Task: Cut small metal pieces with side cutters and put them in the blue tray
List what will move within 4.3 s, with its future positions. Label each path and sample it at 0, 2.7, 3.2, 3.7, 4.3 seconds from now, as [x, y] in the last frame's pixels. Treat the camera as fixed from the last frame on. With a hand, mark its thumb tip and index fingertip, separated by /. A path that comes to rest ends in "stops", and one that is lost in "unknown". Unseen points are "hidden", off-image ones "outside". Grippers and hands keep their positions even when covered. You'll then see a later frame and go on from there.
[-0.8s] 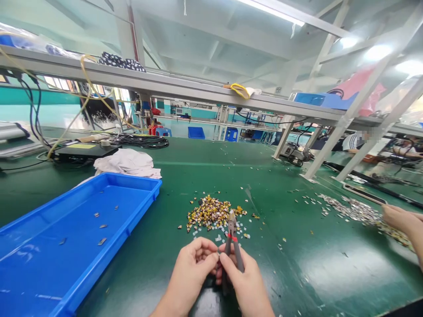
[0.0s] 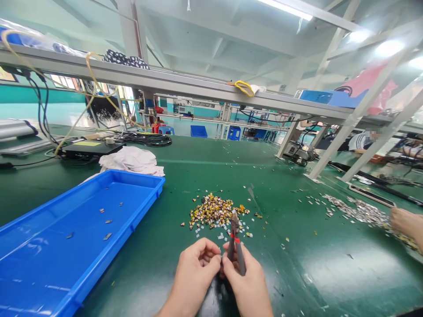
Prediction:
side cutters with red and black handles: [235, 240] [266, 253] [263, 250] hidden hidden
blue plastic tray: [78, 234] hidden [217, 167] [255, 180] [274, 185]
right hand: [224, 257]/[222, 250] [273, 267]/[278, 253] [271, 264]/[278, 251] unknown

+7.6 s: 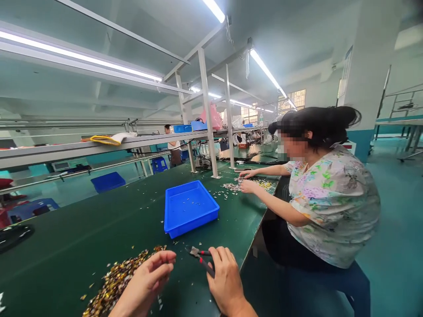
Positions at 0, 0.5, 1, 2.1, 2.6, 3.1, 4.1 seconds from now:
side cutters with red and black handles: [202, 257] [202, 262] [204, 262] [213, 236] [252, 208] [250, 214] [251, 207]
left hand: [174, 263]/[175, 257] [164, 280]/[167, 264] [165, 280]/[168, 260] [175, 262]/[172, 268] [219, 200]/[220, 204] unknown
right hand: [214, 266]/[207, 252] [212, 269]/[209, 255] [211, 269]/[210, 255] [221, 244]/[216, 232] [247, 208]/[244, 210] [253, 178]/[254, 180] [246, 195]/[248, 194]

